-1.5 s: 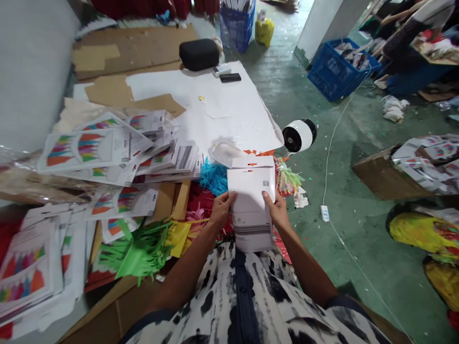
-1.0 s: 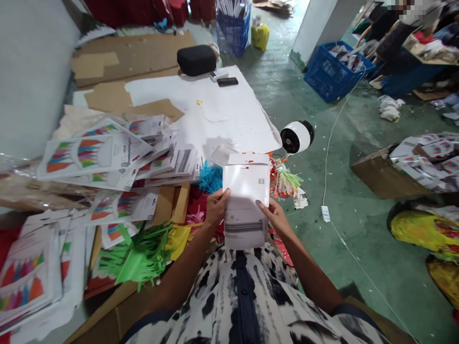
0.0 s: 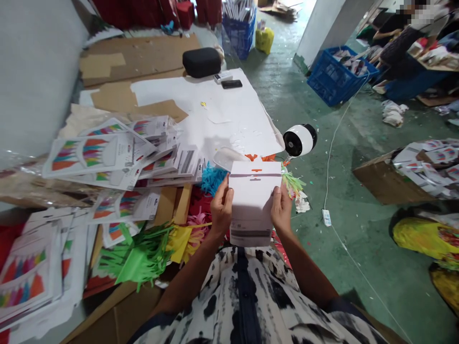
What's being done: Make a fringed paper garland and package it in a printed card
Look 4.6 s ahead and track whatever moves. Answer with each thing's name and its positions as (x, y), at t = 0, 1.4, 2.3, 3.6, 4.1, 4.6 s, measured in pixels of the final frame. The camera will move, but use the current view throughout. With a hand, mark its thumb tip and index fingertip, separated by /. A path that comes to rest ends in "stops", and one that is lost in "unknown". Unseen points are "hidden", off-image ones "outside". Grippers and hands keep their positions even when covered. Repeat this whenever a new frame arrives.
white printed garland card package: (253, 203) (253, 212) (251, 220) (254, 234) stops
left hand: (233, 189)/(233, 183) (230, 196)/(225, 186) (222, 196)/(221, 201) (236, 193)/(242, 189) (238, 192)/(241, 185) (231, 191)/(239, 196)
right hand: (278, 188)/(270, 180) (279, 197)/(285, 190) (278, 204)/(281, 208) (274, 198)/(268, 195) (273, 196)/(268, 185) (268, 194)/(263, 194)

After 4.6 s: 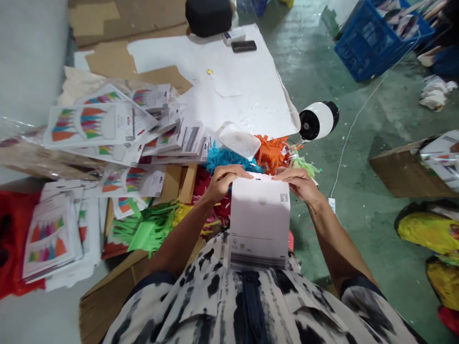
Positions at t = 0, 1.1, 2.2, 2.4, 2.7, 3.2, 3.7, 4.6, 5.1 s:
left hand: (238, 174)/(247, 180) (247, 179)/(261, 173) (262, 184)/(258, 189) (260, 186)/(259, 189) (255, 185)/(259, 188) (251, 174)/(262, 179) (249, 161)/(249, 179) (263, 198)/(264, 192) (259, 198)/(262, 192)
right hand: (279, 180)/(274, 179) (280, 178)/(270, 175) (271, 193)/(270, 191) (272, 191)/(268, 194) (275, 189)/(268, 192) (270, 187)/(265, 175) (267, 189)/(267, 183) (267, 185)/(280, 190) (266, 185)/(272, 187)

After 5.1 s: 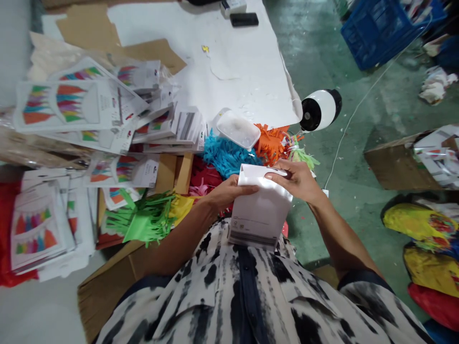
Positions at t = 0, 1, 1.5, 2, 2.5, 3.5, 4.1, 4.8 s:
white printed garland card package: (260, 206) (259, 203) (249, 207) (247, 178) (233, 179) (232, 163) stops
tan glossy sticker sheet: (173, 173) (173, 173) (173, 173) (173, 173) (173, 173) (212, 128) (240, 116) (241, 157)
left hand: (259, 190)/(261, 184) (257, 165)/(255, 172) (224, 167)/(237, 177) (163, 175)/(162, 171) (172, 171)/(159, 162) (138, 134)/(179, 127) (216, 137)/(215, 122) (244, 141)/(253, 108)
right hand: (267, 177)/(272, 179) (266, 173)/(270, 175) (263, 169)/(264, 173) (245, 147)/(247, 145) (221, 169)/(211, 163) (232, 139)/(238, 147) (288, 146)/(293, 138) (269, 164)/(258, 159)

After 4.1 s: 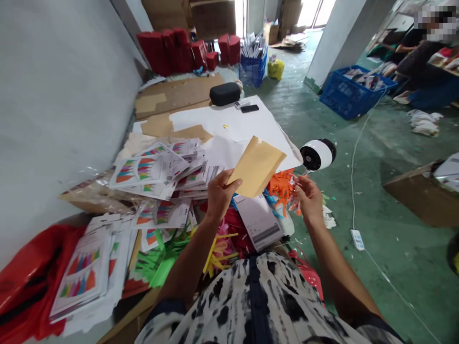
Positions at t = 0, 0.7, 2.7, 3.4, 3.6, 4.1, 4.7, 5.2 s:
tan glossy sticker sheet: (256, 167) (261, 193) (258, 226) (269, 237) (254, 231) (259, 231) (256, 228) (256, 227)
left hand: (242, 181)/(241, 172) (262, 182)/(265, 164) (259, 197)/(257, 212) (256, 206)/(262, 216) (250, 207)/(252, 213) (252, 214)/(255, 211) (249, 212)/(252, 209) (249, 210)/(251, 210)
right hand: (294, 184)/(297, 178) (280, 196)/(272, 194) (264, 198)/(263, 192) (264, 212)/(258, 214) (262, 216)/(257, 216) (252, 194)/(252, 197) (247, 195)/(247, 197) (245, 196)/(245, 196)

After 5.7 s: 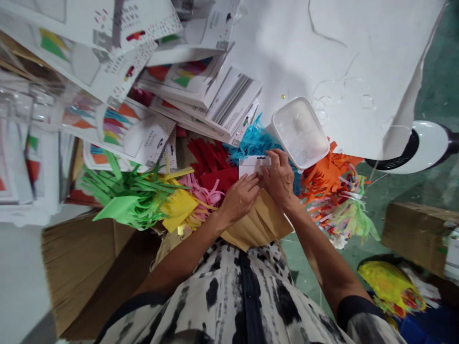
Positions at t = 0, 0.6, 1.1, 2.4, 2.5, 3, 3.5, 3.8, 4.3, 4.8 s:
white printed garland card package: (258, 180) (265, 191) (311, 235) outside (351, 334) (307, 280) (284, 232) (294, 207) (283, 199) (285, 201)
tan glossy sticker sheet: (257, 221) (249, 212) (199, 189) stops
multicolored fringed paper bundle: (349, 207) (349, 207) (349, 207) (349, 207) (349, 207) (349, 207) (349, 207) (349, 207) (364, 226) (311, 219)
left hand: (259, 192)/(263, 189) (253, 189)/(254, 191) (194, 160)/(195, 167) (314, 293)/(288, 269) (311, 280)/(286, 254) (299, 241)/(286, 216) (332, 224)/(300, 213) (319, 205)/(315, 205) (304, 227)/(304, 215) (301, 234)/(294, 232)
right hand: (266, 165)/(263, 157) (278, 195)/(280, 195) (334, 240)/(329, 228) outside/(433, 287) outside/(387, 284) (339, 289)/(335, 251) (368, 217)/(358, 200) (351, 206)/(341, 202) (360, 249)/(352, 237) (306, 240)/(308, 225)

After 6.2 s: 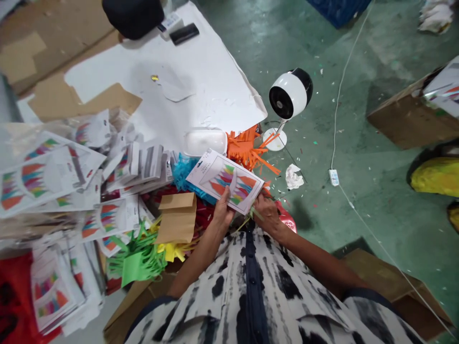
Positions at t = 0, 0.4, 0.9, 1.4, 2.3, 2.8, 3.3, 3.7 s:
white printed garland card package: (226, 182) (229, 190) (228, 187) (232, 186) (251, 192) (234, 177) (261, 177) (254, 193)
left hand: (229, 186)/(234, 185) (231, 195)/(236, 192) (229, 192)/(234, 187) (234, 193)/(238, 188) (244, 194)/(245, 189) (225, 179)/(229, 173) unknown
right hand: (254, 207)/(249, 202) (255, 212)/(246, 199) (270, 211)/(258, 201) (265, 212)/(258, 204) unknown

